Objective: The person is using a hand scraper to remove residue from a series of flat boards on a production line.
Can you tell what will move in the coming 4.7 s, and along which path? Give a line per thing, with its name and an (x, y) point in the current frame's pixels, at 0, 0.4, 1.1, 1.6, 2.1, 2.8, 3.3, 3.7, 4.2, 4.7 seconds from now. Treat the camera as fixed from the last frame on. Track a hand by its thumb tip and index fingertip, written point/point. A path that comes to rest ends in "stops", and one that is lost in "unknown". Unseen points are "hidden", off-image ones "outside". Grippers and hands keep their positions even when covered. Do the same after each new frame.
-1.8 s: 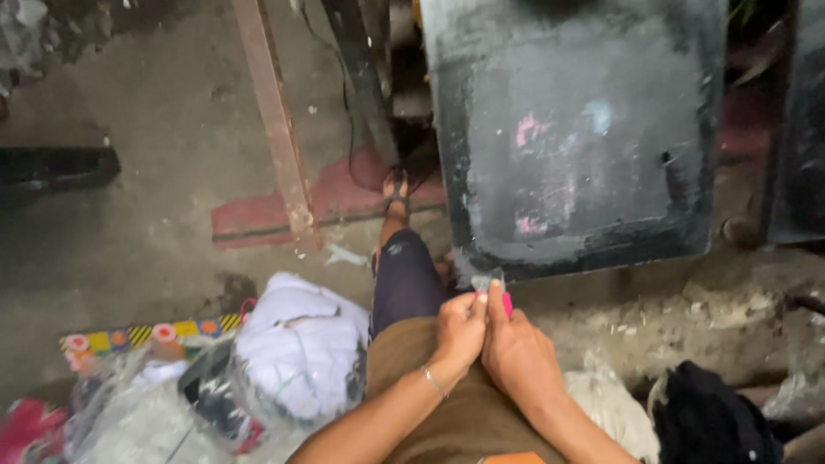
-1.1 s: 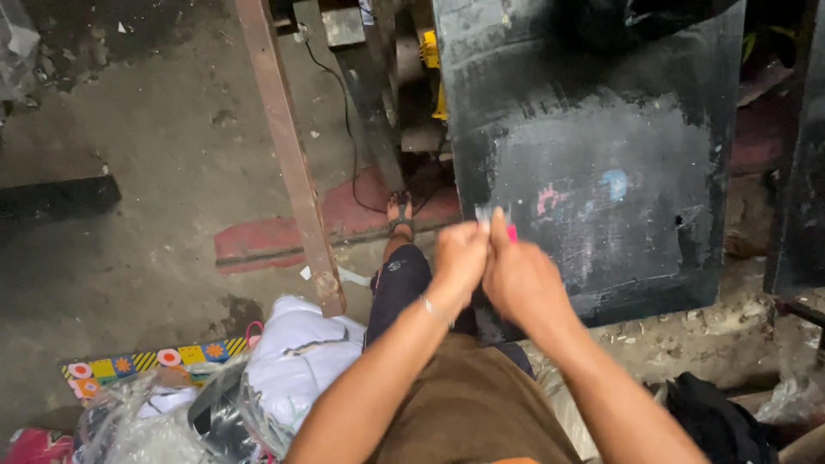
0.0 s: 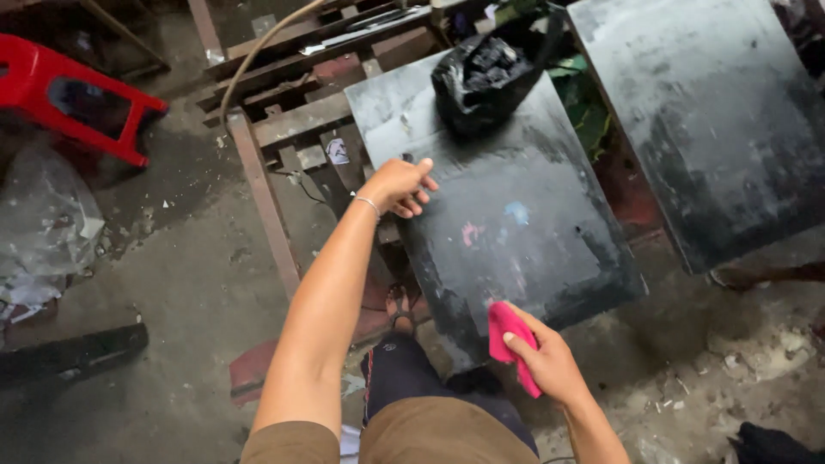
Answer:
scraper with pink cloth-wrapped handle: (511, 339) (519, 369) (482, 292) (443, 204) (523, 293) (584, 339) (598, 344) (592, 330) (539, 366) (524, 329)
left hand: (430, 164)/(434, 193) (508, 354)/(497, 384) (475, 293)/(490, 295) (444, 183)/(454, 196) (436, 163)/(452, 175) (580, 302)/(585, 310) (587, 330)/(618, 320) (590, 352)/(570, 305) (525, 367)/(530, 382) (518, 327)/(533, 335)
right hand: (507, 334)/(504, 303) (519, 390)/(516, 350) (479, 313)/(478, 288) (436, 206)/(441, 182) (523, 290)/(524, 262) (616, 328)/(590, 322) (675, 321)/(628, 323) (588, 333)/(600, 290) (538, 388)/(528, 352) (519, 349)/(514, 323)

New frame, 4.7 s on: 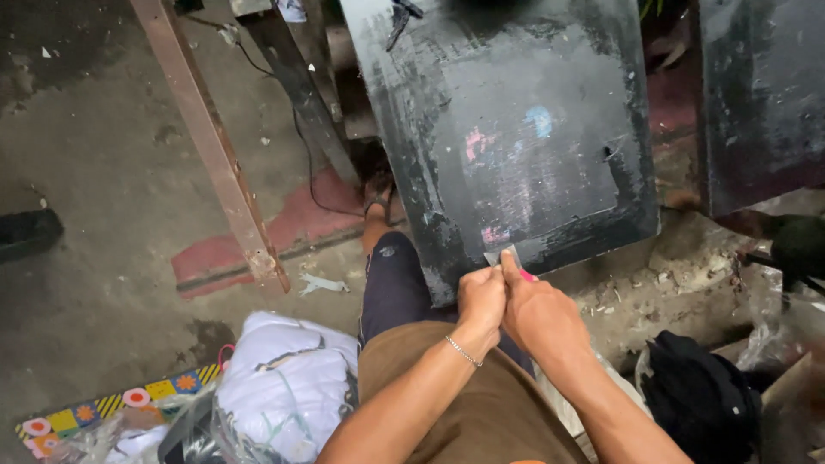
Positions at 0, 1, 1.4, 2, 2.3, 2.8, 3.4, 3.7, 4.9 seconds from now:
scraper with pink cloth-wrapped handle: (517, 271) (459, 73) (548, 255) (546, 284) (535, 227) (467, 70) (577, 248) (575, 298) (508, 93)
left hand: (510, 266)/(525, 276) (464, 39)/(468, 47) (506, 172)/(497, 206) (533, 280)/(545, 291) (522, 235)/(535, 237) (467, 63)/(487, 70) (471, 87)/(489, 104) (553, 278)/(551, 300) (499, 100)/(513, 104)
right hand: (512, 296)/(507, 262) (457, 79)/(456, 51) (546, 258)/(543, 213) (549, 304)/(537, 268) (529, 255)/(526, 239) (458, 59)/(463, 40) (577, 256)/(572, 208) (575, 318)/(566, 279) (513, 95)/(517, 98)

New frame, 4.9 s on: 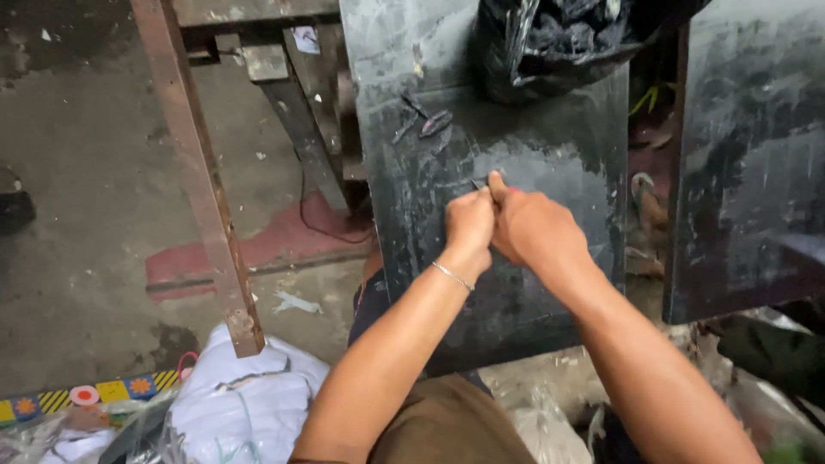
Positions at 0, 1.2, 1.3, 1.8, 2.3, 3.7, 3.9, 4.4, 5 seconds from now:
scraper with pink cloth-wrapped handle: (494, 200) (543, 340) (544, 340) (540, 248) (498, 157) (565, 302) (566, 262) (529, 134) (603, 302)
left hand: (487, 197)/(499, 201) (528, 344)/(539, 348) (528, 332)/(543, 337) (533, 249)/(548, 255) (491, 146)/(498, 157) (546, 305)/(559, 305) (550, 261)/(565, 264) (506, 158)/(520, 162) (552, 242)/(557, 246)
right hand: (495, 218)/(500, 212) (543, 381)/(543, 348) (545, 367)/(542, 340) (551, 270)/(553, 272) (518, 167)/(513, 165) (571, 336)/(561, 330) (566, 287)/(559, 277) (539, 148)/(537, 162) (605, 317)/(600, 268)

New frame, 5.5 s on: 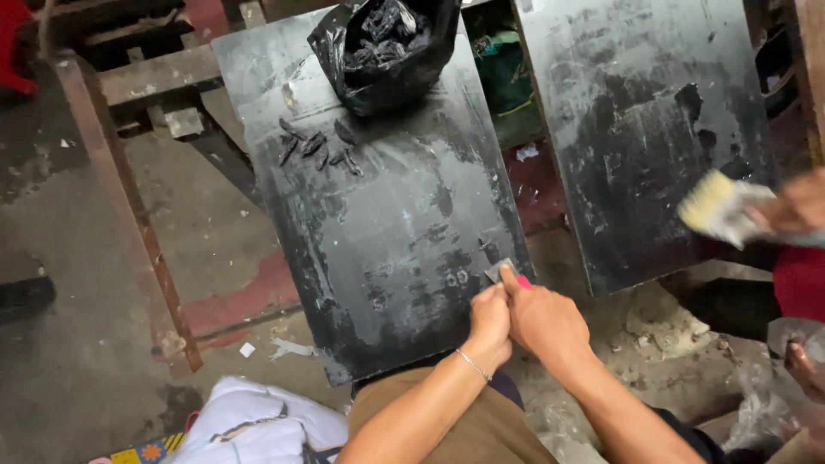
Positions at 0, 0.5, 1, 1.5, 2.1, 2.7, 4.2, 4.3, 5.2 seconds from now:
scraper with pink cloth-wrapped handle: (513, 278) (446, 154) (430, 192) (519, 314) (479, 218) (416, 213) (428, 144) (429, 155) (449, 238)
left hand: (503, 289)/(515, 292) (445, 168)/(459, 167) (358, 139)/(379, 132) (503, 310)/(512, 332) (471, 227)/(486, 228) (368, 149)/(387, 147) (431, 130)/(442, 136) (424, 134)/(435, 139) (299, 172)/(262, 140)
right hand: (512, 306)/(506, 280) (433, 166)/(447, 173) (432, 214)/(419, 179) (515, 340)/(508, 304) (464, 237)/(475, 238) (422, 229)/(410, 189) (426, 163)/(415, 134) (428, 176)/(417, 143) (452, 255)/(447, 214)

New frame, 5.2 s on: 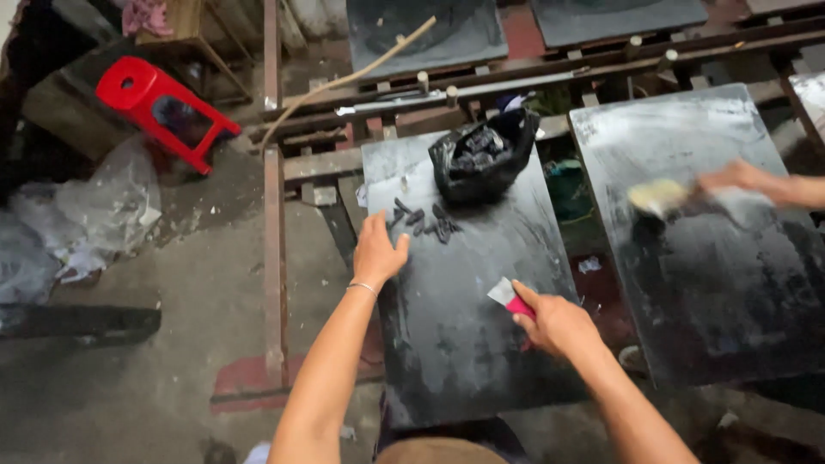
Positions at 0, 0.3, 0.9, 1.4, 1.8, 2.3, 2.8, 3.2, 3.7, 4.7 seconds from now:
scraper with pink cloth-wrapped handle: (517, 303) (474, 226) (438, 196) (527, 138) (526, 131) (552, 136) (556, 209) (578, 397) (576, 341) (578, 420)
black plastic bag of scrapings: (481, 160) (481, 160) (481, 160) (481, 160) (493, 160) (484, 167) (476, 185) stops
clump of dark scraped residue: (424, 220) (441, 225) (433, 179) hidden hidden hidden hidden hidden hidden hidden
left hand: (406, 238)/(385, 214) (433, 208)/(411, 181) (428, 172)/(432, 167) (504, 120)/(498, 116) (489, 113)/(489, 108) (451, 140)/(443, 138) (437, 157)/(439, 144) (524, 376)/(531, 386) (560, 347)/(570, 357) (573, 413)/(580, 422)
right hand: (520, 316)/(516, 285) (476, 235)/(474, 220) (435, 204)/(438, 178) (508, 134)/(544, 115) (501, 127)/(546, 109) (534, 130)/(567, 110) (540, 199)/(580, 171) (573, 404)/(582, 387) (583, 345)/(582, 357) (580, 432)/(570, 393)

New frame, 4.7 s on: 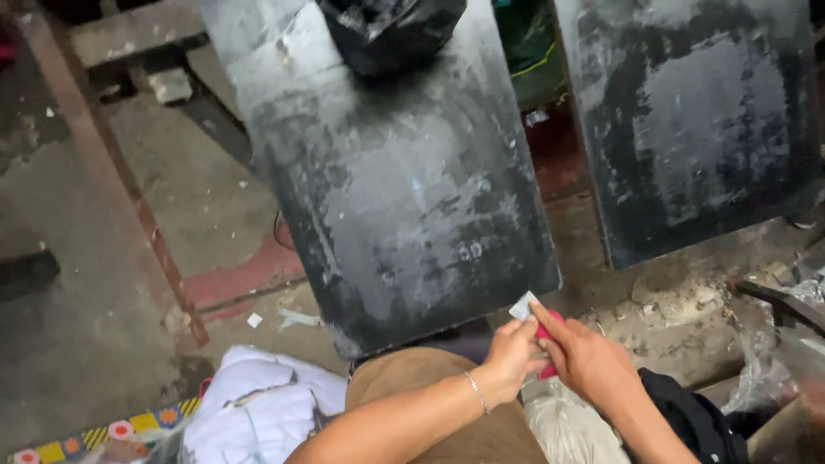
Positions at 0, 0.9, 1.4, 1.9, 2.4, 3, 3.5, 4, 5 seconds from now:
scraper with pink cloth-wrapped handle: (541, 325) (435, 333) (391, 367) (369, 349) (366, 340) (402, 309) (354, 204) (363, 318) (335, 233)
left hand: (535, 315)/(542, 322) (425, 332)/(439, 346) (391, 371)/(392, 385) (369, 351)/(383, 358) (369, 338)/(384, 349) (406, 308)/(420, 312) (340, 189)/(361, 195) (359, 311)/(364, 330) (337, 223)/(358, 234)
right hand: (545, 341)/(534, 300) (432, 368)/(423, 325) (383, 395)/(376, 357) (354, 383)/(353, 350) (347, 379)/(351, 339) (362, 341)/(380, 305) (334, 220)/(351, 195) (348, 341)/(351, 298) (312, 249)/(317, 210)

